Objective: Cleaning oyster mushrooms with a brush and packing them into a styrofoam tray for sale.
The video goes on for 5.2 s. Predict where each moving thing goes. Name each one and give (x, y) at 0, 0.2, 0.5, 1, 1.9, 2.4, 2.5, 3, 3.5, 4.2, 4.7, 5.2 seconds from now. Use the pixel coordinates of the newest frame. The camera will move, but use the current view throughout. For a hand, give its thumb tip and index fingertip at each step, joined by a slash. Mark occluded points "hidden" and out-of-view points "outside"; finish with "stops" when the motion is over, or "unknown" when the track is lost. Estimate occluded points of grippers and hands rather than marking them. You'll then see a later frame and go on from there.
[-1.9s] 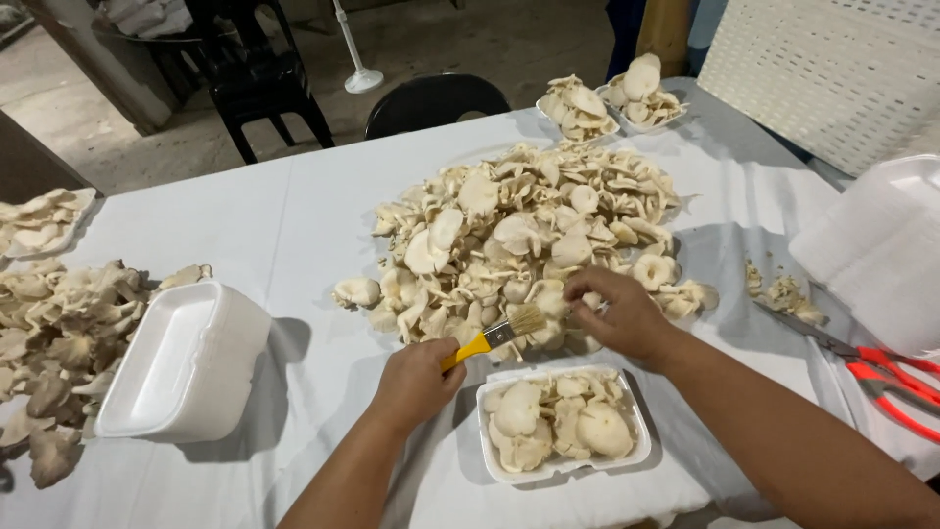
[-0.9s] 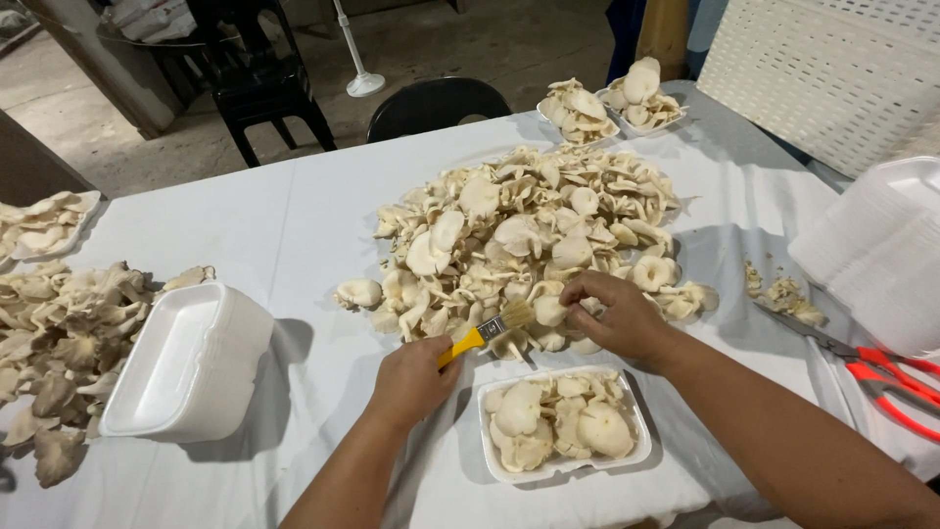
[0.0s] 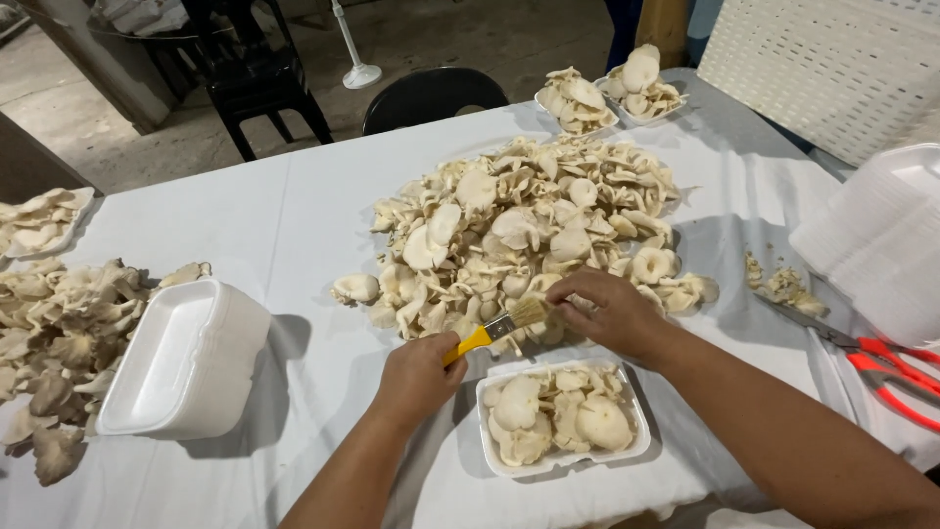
small cream oyster mushroom: (535, 307) (542, 297) (549, 287) (535, 306) (553, 284) (542, 300) (538, 307) (531, 315) (549, 294) (536, 311) (530, 317) (541, 298)
right hand: (560, 310)/(548, 303) (565, 299)/(553, 292) (572, 291)/(560, 283) (560, 310)/(551, 301) (577, 286)/(565, 278) (568, 300)/(555, 294) (564, 307)/(552, 301) (561, 316)/(546, 312) (573, 296)/(560, 290) (559, 304)/(547, 303) (554, 312)/(540, 311) (565, 300)/(552, 295)

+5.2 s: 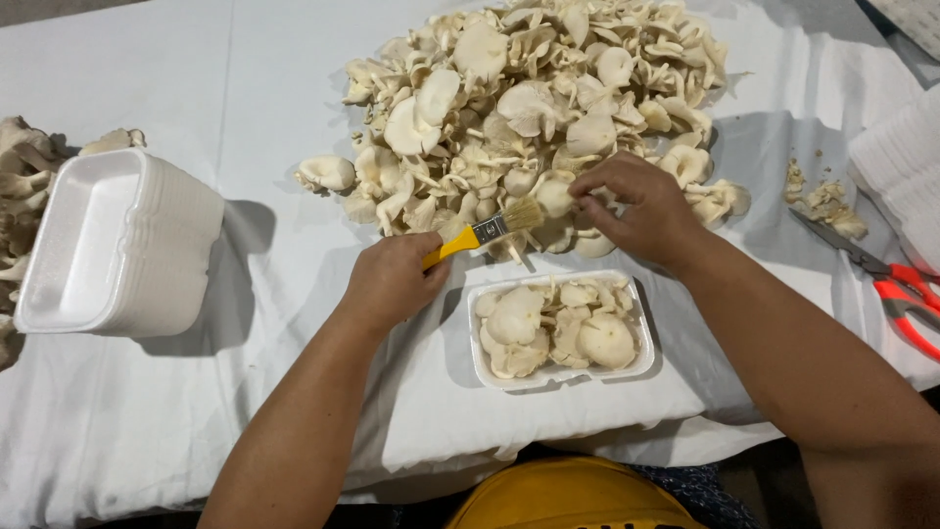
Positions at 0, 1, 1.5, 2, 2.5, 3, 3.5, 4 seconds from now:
small cream oyster mushroom: (555, 197) (543, 218) (554, 199) (547, 213) (545, 215) (558, 187) (543, 217) (548, 208)
right hand: (584, 201)/(571, 194) (573, 216)/(555, 210) (582, 200)/(568, 195) (576, 212)/(564, 205) (575, 214)/(560, 208) (586, 191)/(576, 184) (572, 220)/(557, 211) (575, 210)/(561, 204)

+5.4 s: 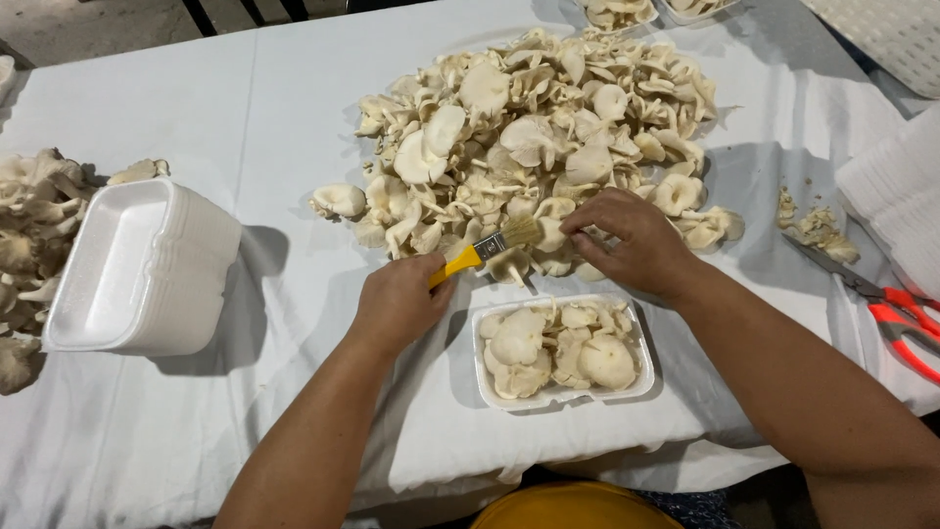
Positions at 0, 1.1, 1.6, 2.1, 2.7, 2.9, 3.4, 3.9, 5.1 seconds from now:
small cream oyster mushroom: (549, 232) (545, 242) (554, 223) (558, 261) (543, 377) (536, 379) stops
round-capped cream oyster mushroom: (554, 260) (554, 260) (554, 260) (554, 260) (554, 260) (554, 260) (554, 260) (554, 260) (582, 195)
left hand: (448, 286)/(443, 283) (452, 288)/(448, 282) (442, 280)/(439, 267) (442, 281)/(435, 275) (443, 280)/(437, 272) (441, 281)/(437, 275) (438, 280)/(436, 275) (439, 279)/(436, 263) (453, 277)/(448, 273)
right hand: (575, 236)/(563, 231) (572, 239)/(557, 232) (583, 227)/(571, 221) (587, 266)/(578, 255) (572, 364)/(565, 368) (561, 368)/(552, 372) (582, 288)/(568, 280) (593, 218)/(590, 207) (612, 201)/(621, 190)

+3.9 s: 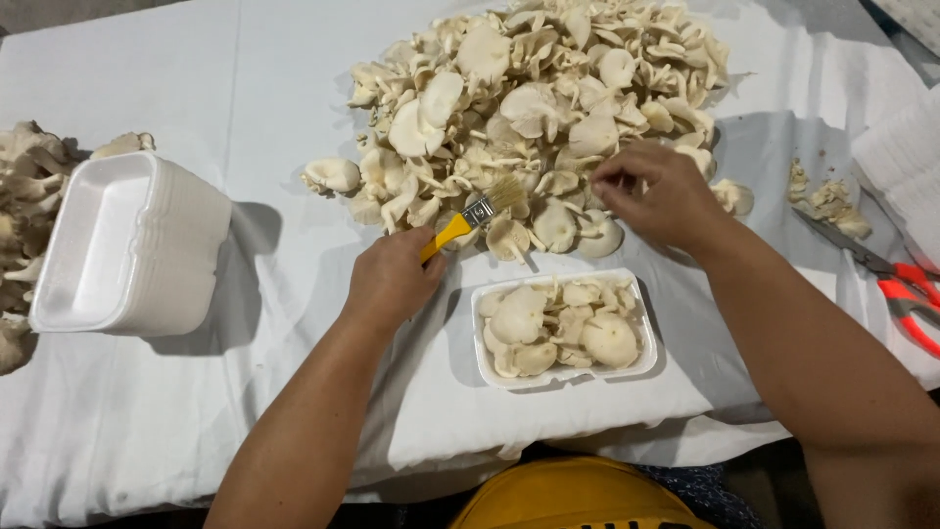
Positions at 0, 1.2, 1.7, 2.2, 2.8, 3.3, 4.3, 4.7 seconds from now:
yellow-handled brush: (468, 219) (482, 223) (483, 228) (491, 234) (474, 223) stops
round-capped cream oyster mushroom: (555, 226) (586, 169) (572, 184) (550, 206) (582, 175) (571, 190) stops
left hand: (437, 258)/(433, 242) (451, 256)/(445, 252) (454, 259)/(443, 258) (453, 262)/(447, 259) (445, 259)/(441, 245) stops
right hand: (597, 193)/(594, 182) (617, 175)/(627, 164) (606, 184)/(595, 172) (578, 208)/(570, 193) (601, 185)/(594, 173) (595, 200)/(590, 191) (599, 193)/(593, 184) (599, 193)/(593, 184)

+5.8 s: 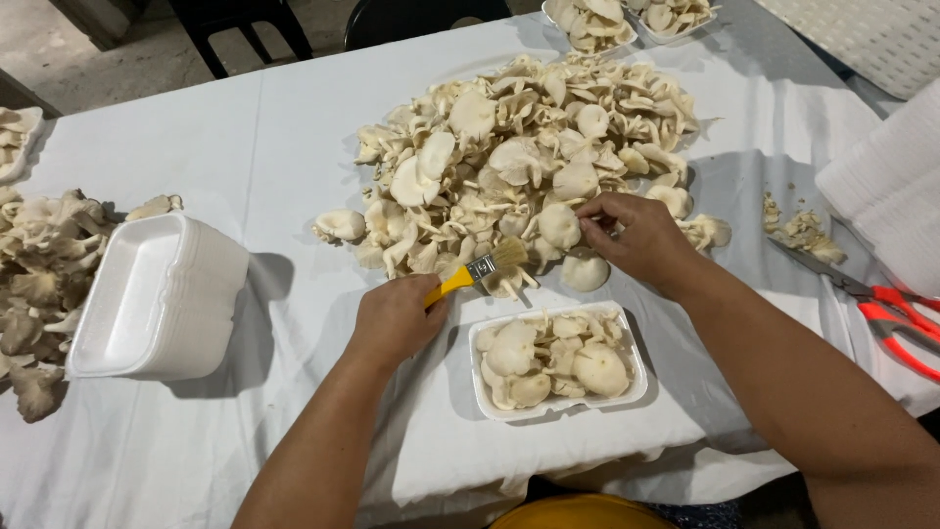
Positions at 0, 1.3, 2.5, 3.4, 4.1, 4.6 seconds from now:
round-capped cream oyster mushroom: (560, 225) (549, 237) (546, 240) (540, 249) (547, 237) (548, 237)
right hand: (582, 227)/(578, 217) (574, 243)/(569, 233) (573, 242)/(567, 235) (567, 247)/(561, 240) (574, 235)/(570, 230) (573, 240)/(569, 231)

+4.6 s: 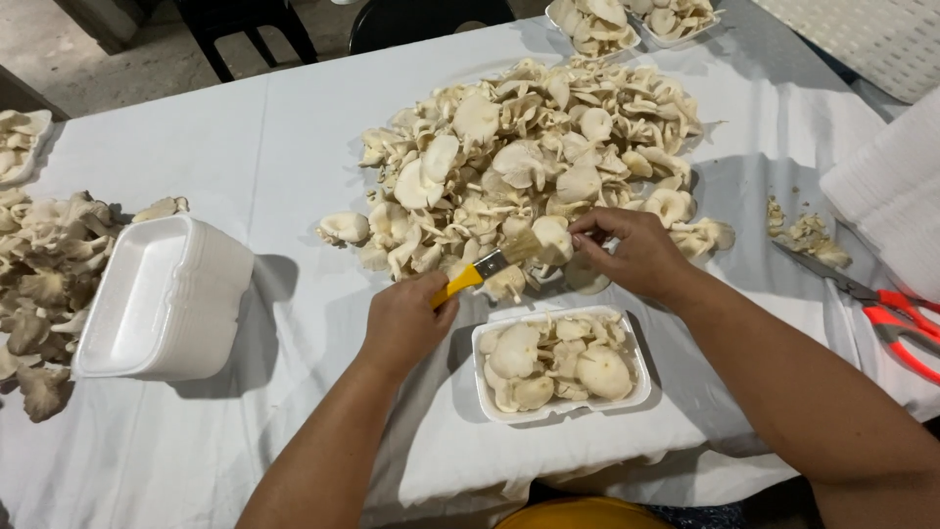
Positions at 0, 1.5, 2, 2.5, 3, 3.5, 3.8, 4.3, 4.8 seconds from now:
yellow-handled brush: (480, 270) (468, 267) (487, 274) (480, 271) (460, 258) (472, 265) (473, 266) (479, 270) (481, 271)
left hand: (453, 301)/(446, 291) (443, 300)/(435, 283) (456, 304)/(449, 293) (451, 300)/(445, 291) (434, 293)/(427, 279) (445, 298)/(440, 288) (446, 300)/(441, 288) stops

